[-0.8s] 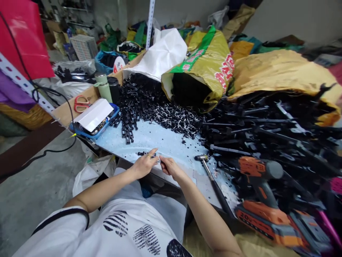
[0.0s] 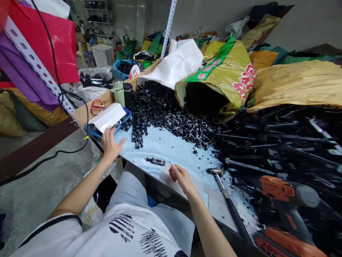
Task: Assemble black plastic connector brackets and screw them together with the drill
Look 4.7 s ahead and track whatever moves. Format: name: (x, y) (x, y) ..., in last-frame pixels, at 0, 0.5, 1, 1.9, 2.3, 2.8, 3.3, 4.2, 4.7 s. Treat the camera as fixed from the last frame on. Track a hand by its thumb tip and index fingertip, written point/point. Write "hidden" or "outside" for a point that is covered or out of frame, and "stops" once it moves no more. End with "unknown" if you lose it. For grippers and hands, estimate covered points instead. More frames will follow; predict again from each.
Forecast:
short black plastic connector: (156, 161) (156, 161) (165, 161) (164, 162) (164, 161) (171, 162) (174, 163) (175, 167) (175, 170)
black plastic channel bracket: hidden hidden hidden (191, 104) (181, 170) (182, 173) (185, 173) (176, 174) (168, 165)
left hand: (127, 137)/(119, 129) outside (168, 163)/(169, 158) (164, 163)/(166, 160) (165, 162)/(166, 159) (175, 164)/(178, 160) (178, 162)/(181, 158) (168, 170)/(180, 168) (177, 167)/(184, 159)
right hand: (171, 164)/(171, 173) (177, 166)/(176, 175) (193, 154)/(193, 160) (189, 110)/(195, 106) (184, 177)/(183, 166) (183, 168)/(179, 157) (184, 169)/(182, 156) (233, 161)/(231, 157) (197, 171)/(197, 166)

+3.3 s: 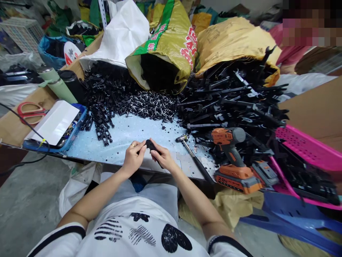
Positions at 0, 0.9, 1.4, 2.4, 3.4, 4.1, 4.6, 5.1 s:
black plastic channel bracket: (155, 153) (150, 155) (140, 151) (136, 151) (145, 148) stops
long black forked plastic arm: hidden hidden (165, 144) (160, 158) (164, 154) stops
left hand: (145, 146)/(148, 140) (143, 155)/(152, 149) (148, 150)/(152, 140) (154, 166)/(151, 150) (147, 133)/(146, 129) (134, 141)/(132, 144) (136, 143)/(135, 145) (138, 149)/(139, 146)
right hand: (152, 150)/(149, 138) (191, 125)/(190, 122) (165, 147)/(165, 142) (155, 162)/(159, 159) (161, 157)/(162, 153) (161, 140)/(160, 141) (160, 145)/(160, 145) (160, 149)/(156, 148)

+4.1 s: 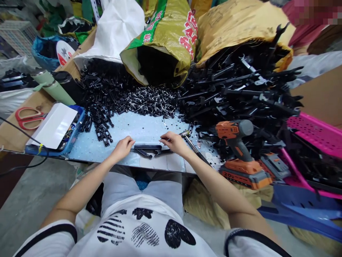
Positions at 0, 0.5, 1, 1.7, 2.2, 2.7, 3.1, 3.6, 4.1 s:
short black plastic connector: (143, 154) (143, 154) (144, 153) (157, 186) hidden hidden hidden hidden hidden
black plastic channel bracket: (146, 148) (147, 148) (148, 147) (153, 192) (147, 141) (141, 126) stops
long black forked plastic arm: (165, 151) (164, 150) (166, 150) (173, 192) (152, 137) (143, 122) stops
short black plastic connector: hidden hidden hidden hidden hidden hidden (107, 95) (143, 143) (138, 144)
black plastic channel bracket: hidden hidden hidden hidden hidden hidden (150, 124) (156, 143) (158, 146)
left hand: (134, 141)/(132, 144) (136, 143)/(135, 145) (139, 149)/(139, 145) (150, 174)/(150, 175) (154, 147)/(152, 131) (122, 104)/(119, 100) (113, 97)/(111, 95) (145, 146)/(146, 139) (141, 145)/(141, 144)
right hand: (161, 139)/(161, 139) (161, 144)/(161, 144) (161, 148)/(157, 147) (180, 187)/(175, 179) (151, 109)/(151, 106) (153, 76)/(155, 81) (148, 130)/(142, 121) (153, 136)/(150, 130) (158, 146)/(159, 139)

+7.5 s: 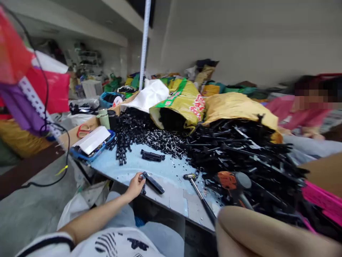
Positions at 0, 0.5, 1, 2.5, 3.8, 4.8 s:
short black plastic connector: (143, 184) (145, 187) (148, 189) hidden (141, 178) (140, 180)
black plastic channel bracket: (153, 183) (157, 185) (156, 181) (148, 177) stops
long black forked plastic arm: hidden (202, 124) (198, 136) (163, 195) (167, 188) (166, 184)
left hand: (144, 178)/(144, 174) (151, 182)/(160, 181) (153, 181)/(158, 177) (163, 195)/(162, 181) (140, 149)/(142, 149) (139, 171)/(142, 169)

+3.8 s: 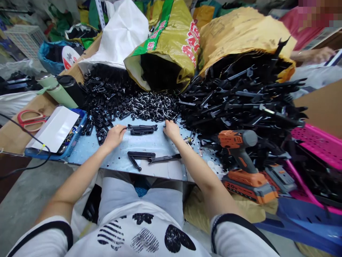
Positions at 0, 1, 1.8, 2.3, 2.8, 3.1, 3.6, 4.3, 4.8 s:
short black plastic connector: (135, 163) (134, 164) (155, 193) hidden hidden hidden hidden hidden hidden
black plastic channel bracket: (142, 155) (141, 157) (151, 200) (148, 153) (142, 138) stops
long black forked plastic arm: (165, 158) (164, 158) (173, 203) (152, 150) (144, 134) stops
short black plastic connector: hidden hidden hidden hidden hidden hidden (148, 142) (144, 153) (147, 153)
black plastic channel bracket: hidden hidden hidden hidden hidden (166, 80) (166, 140) (158, 160) (152, 160)
left hand: (125, 129)/(127, 128) (131, 156)/(134, 151) (148, 178)/(146, 179) (156, 161)/(154, 145) (123, 117)/(124, 115) (126, 115)/(124, 113) (149, 146)/(149, 143) (148, 153)/(150, 145) (145, 156)/(148, 144)
right hand: (167, 127)/(166, 124) (156, 157)/(152, 155) (174, 195)/(172, 186) (152, 126)/(151, 121) (167, 85)/(167, 87) (165, 82)/(166, 82) (163, 126)/(158, 127) (154, 157)/(150, 147) (153, 158)/(152, 143)

